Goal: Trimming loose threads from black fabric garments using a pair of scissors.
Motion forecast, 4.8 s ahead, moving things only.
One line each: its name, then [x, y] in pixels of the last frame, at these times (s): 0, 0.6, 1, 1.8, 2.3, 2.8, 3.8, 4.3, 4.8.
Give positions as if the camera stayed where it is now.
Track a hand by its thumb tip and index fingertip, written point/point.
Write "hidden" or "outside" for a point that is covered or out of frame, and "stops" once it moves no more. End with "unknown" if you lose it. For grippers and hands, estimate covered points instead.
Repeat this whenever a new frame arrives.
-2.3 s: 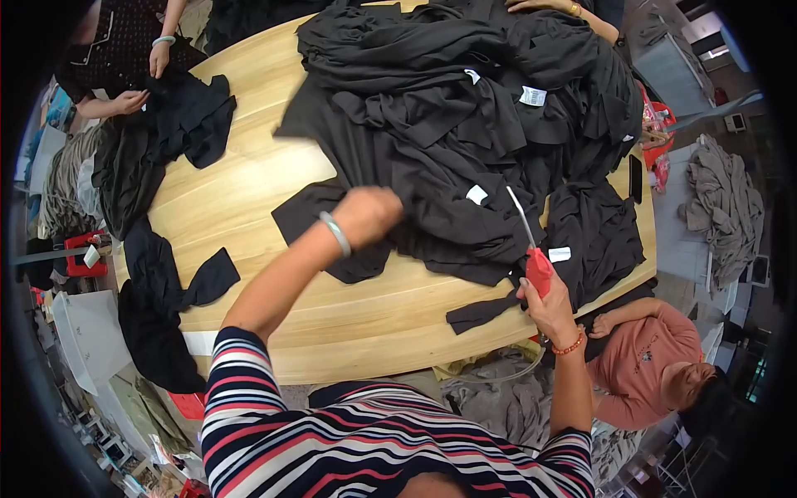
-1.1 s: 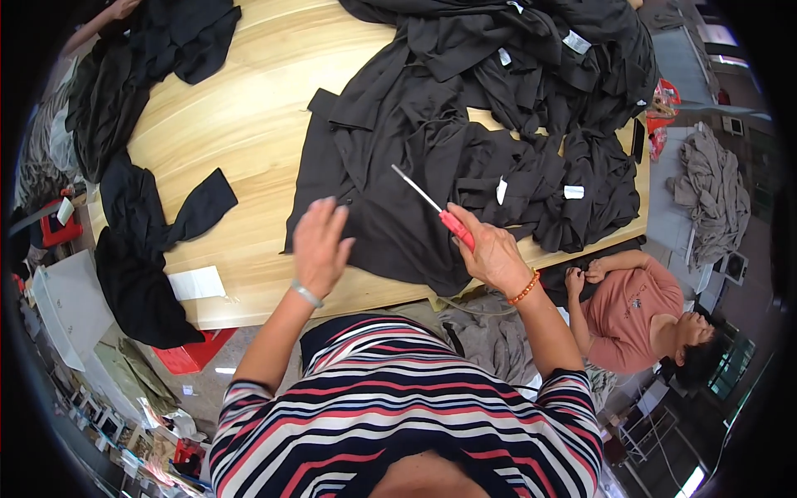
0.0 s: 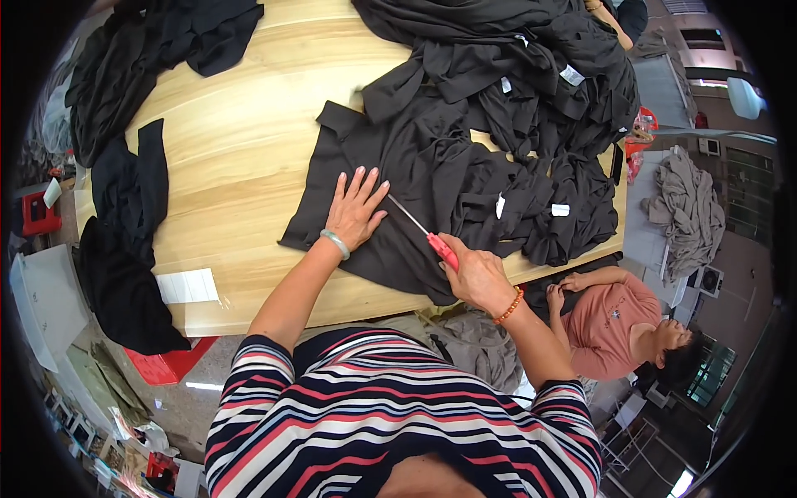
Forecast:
red air blow gun with metal nozzle: [440, 248] [401, 196] [436, 242] [412, 295] [633, 230] [490, 198] [409, 148] [568, 125] [438, 226]
black garment: [398, 193] [398, 193] [398, 193] [430, 184] [568, 201] [549, 194] stops
black garment: [360, 150] [360, 150] [360, 150] [360, 150] [360, 150] [356, 143] [397, 213] [347, 118] [382, 175]
left hand: [383, 212]/[387, 184] [382, 212]/[388, 183] [381, 212]/[387, 184] [334, 225]/[337, 215] [408, 213]/[414, 180] [210, 141]/[208, 133] [376, 304]/[393, 291] [246, 179]/[267, 134] [352, 220]/[352, 199]
right hand: [447, 263]/[446, 234] [412, 216]/[414, 193] [443, 259]/[443, 233] [432, 302]/[419, 279] [614, 224]/[611, 227] [487, 212]/[499, 176] [421, 166]/[416, 146] [523, 142]/[525, 123] [436, 237]/[440, 226]

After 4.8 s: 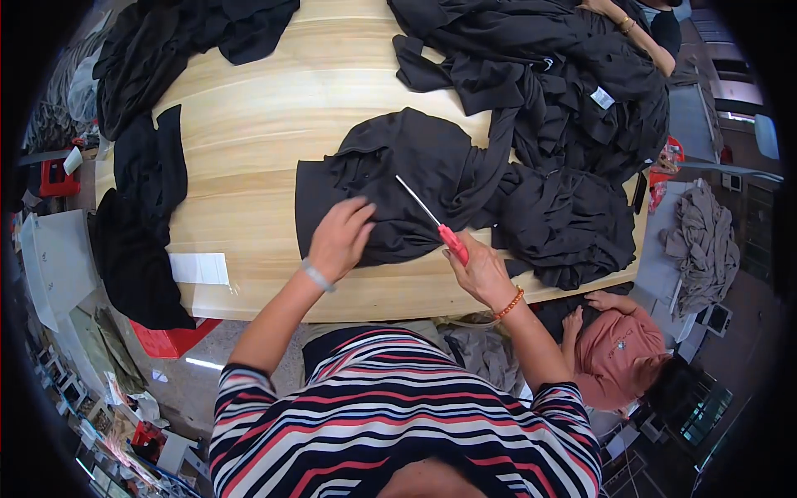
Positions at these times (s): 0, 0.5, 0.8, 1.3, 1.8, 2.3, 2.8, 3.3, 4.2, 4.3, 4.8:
red air blow gun with metal nozzle: [452, 242] [423, 237] [440, 221] [448, 220] [440, 210] [393, 216] [377, 268] [638, 211] [560, 227] [561, 225] [565, 219]
black garment: [398, 187] [398, 187] [398, 187] [396, 182] [380, 177] [380, 177] [412, 193] [574, 241] [569, 224] stops
black garment: hidden hidden hidden hidden hidden hidden [463, 18] [463, 18] [443, 51] [433, 60] [395, 156]
left hand: [368, 226]/[371, 205] [403, 199]/[408, 168] [396, 198]/[402, 168] [338, 167]/[338, 152] [382, 186]/[384, 150] [344, 199]/[313, 160] [332, 203]/[332, 189] [562, 189]/[588, 139] [447, 29]/[458, 21] [429, 50]/[438, 40] [382, 165]/[378, 145]
right hand: [449, 252]/[454, 241] [432, 255]/[440, 242] [440, 244]/[446, 230] [448, 233]/[453, 219] [440, 227]/[451, 215] [405, 235]/[415, 224] [399, 278]/[393, 266] [622, 255]/[615, 238] [550, 227]/[550, 227] [550, 225]/[550, 224] [552, 222]/[567, 205]

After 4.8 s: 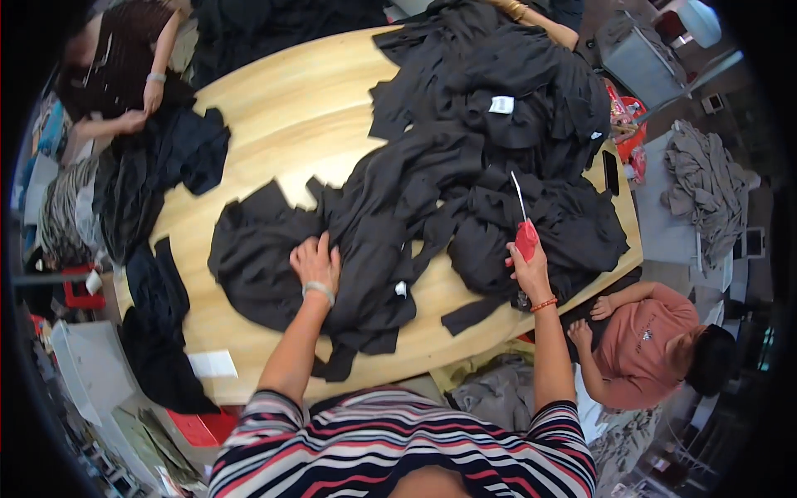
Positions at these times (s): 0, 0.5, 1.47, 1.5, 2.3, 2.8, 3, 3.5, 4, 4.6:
red air blow gun with metal nozzle: [526, 238] [367, 280] [397, 354] [396, 362] [392, 333] [366, 306] [380, 317] [402, 301] [379, 307] [367, 311]
black garment: [349, 237] [315, 263] [317, 263] [320, 264] [318, 251] [319, 244] [308, 240] [316, 236] [304, 246] [308, 248]
left hand: [335, 249]/[326, 233] [265, 288]/[234, 269] [342, 272]/[339, 271] [341, 271]/[339, 273] [337, 238]/[337, 245] [343, 260]/[344, 264] [328, 257]/[332, 259] [333, 238]/[336, 242] [320, 251]/[327, 247] [308, 241]/[312, 241]
right hand: [511, 247]/[525, 222] [369, 293]/[361, 259] [396, 370]/[396, 344] [395, 376]/[394, 350] [386, 346]/[389, 319] [370, 325]/[369, 296] [380, 332]/[374, 307] [394, 320]/[397, 295] [377, 323]/[373, 296] [366, 328]/[365, 302]

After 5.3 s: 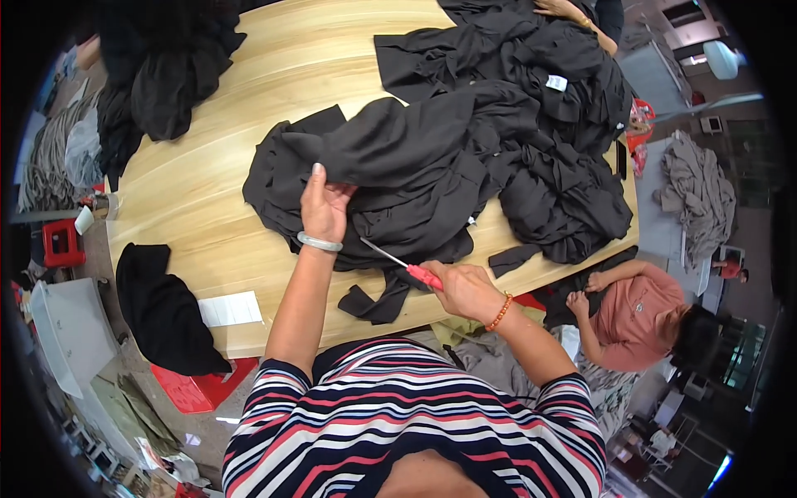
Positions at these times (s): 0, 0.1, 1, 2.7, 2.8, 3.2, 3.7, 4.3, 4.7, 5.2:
red air blow gun with metal nozzle: [422, 275] [423, 269] [661, 195] [533, 186] [530, 185] [491, 216] [406, 251] [429, 237] [391, 202] [432, 244]
black garment: [398, 162] [404, 160] [580, 176] [556, 187] stops
black garment: hidden hidden [382, 197] [368, 181] [373, 179] [374, 183] stops
left hand: [319, 166]/[335, 160] [311, 165]/[322, 163] [507, 258]/[525, 236] [246, 119]/[237, 101] [265, 127]/[254, 109] [349, 218]/[333, 190] [340, 207]/[338, 207] [350, 174]/[331, 172] [352, 183]/[338, 175] [347, 197]/[332, 178]
right hand: [435, 284]/[430, 268] [435, 279]/[428, 263] [646, 193]/[642, 202] [520, 211]/[522, 210] [515, 204]/[519, 209] [484, 226]/[486, 211] [415, 266]/[418, 252] [429, 249]/[431, 235] [399, 220]/[407, 210] [431, 256]/[432, 239]

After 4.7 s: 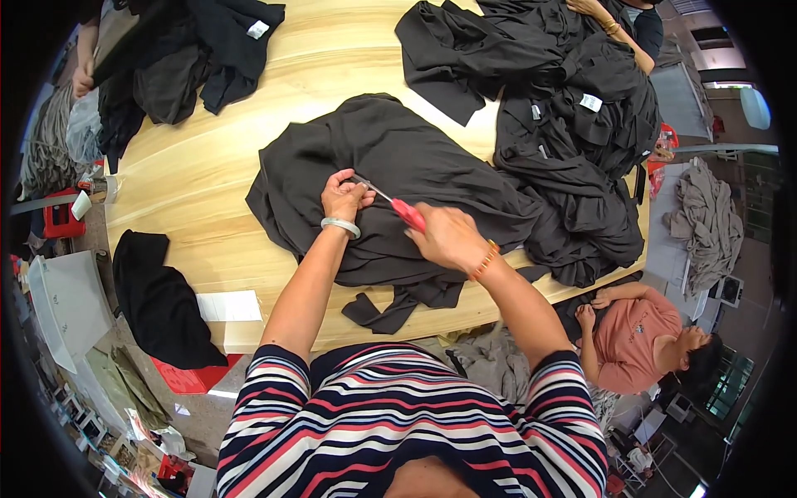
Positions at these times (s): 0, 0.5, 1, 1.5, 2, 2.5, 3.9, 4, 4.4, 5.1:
red air blow gun with metal nozzle: [407, 213] [445, 263] [388, 294] [380, 296] [393, 306] [552, 208] [404, 231] [402, 246] [417, 276] [381, 265]
black garment: [392, 189] [392, 193] [392, 190] [393, 195] [393, 197] [480, 211] [573, 215] stops
black garment: hidden hidden hidden hidden hidden [351, 221] [365, 207] [362, 208] [363, 211] [353, 207]
left hand: [366, 183]/[351, 172] [360, 200]/[345, 177] [315, 225]/[317, 226] [300, 207]/[308, 208] [305, 225]/[312, 224] [514, 366]/[523, 361] [350, 205]/[344, 210] [348, 206]/[342, 211] [306, 197]/[299, 177] [317, 226]/[300, 201]
right hand: [414, 234]/[423, 223] [444, 276]/[446, 258] [399, 305]/[402, 290] [394, 307]/[394, 294] [406, 316]/[407, 300] [537, 262]/[528, 242] [412, 253]/[412, 232] [413, 264]/[411, 242] [423, 288]/[417, 267] [392, 275]/[384, 251]

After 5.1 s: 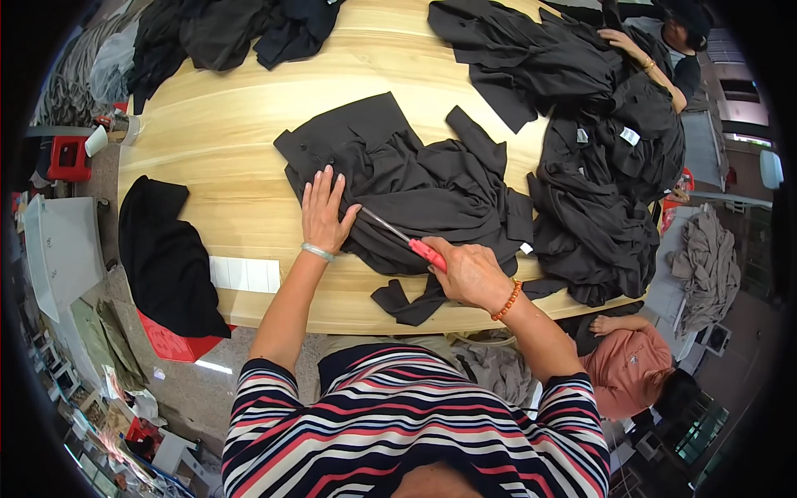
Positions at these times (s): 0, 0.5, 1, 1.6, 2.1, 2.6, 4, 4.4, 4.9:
red air blow gun with metal nozzle: [426, 253] [395, 210] [403, 232] [410, 208] [641, 279] [545, 265] [411, 281] [427, 293] [435, 294]
black garment: [405, 193] [405, 193] [405, 193] [498, 250] [587, 234] [594, 233] stops
black garment: hidden hidden hidden [502, 231] [502, 231] [421, 224] [397, 204] [397, 204] [403, 215]
left hand: [356, 204]/[343, 175] [354, 209]/[346, 181] [331, 185]/[313, 166] [511, 384]/[525, 390] [550, 320]/[564, 315] [335, 215]/[321, 203] [358, 236]/[353, 210] [325, 246]/[326, 221] [359, 221]/[354, 222]
right hand: [436, 265]/[431, 239] [404, 226]/[405, 207] [412, 248]/[411, 231] [448, 271]/[449, 244] [647, 280]/[644, 276] [537, 278]/[539, 249] [415, 294]/[414, 271] [433, 304]/[425, 282] [440, 306]/[435, 288]

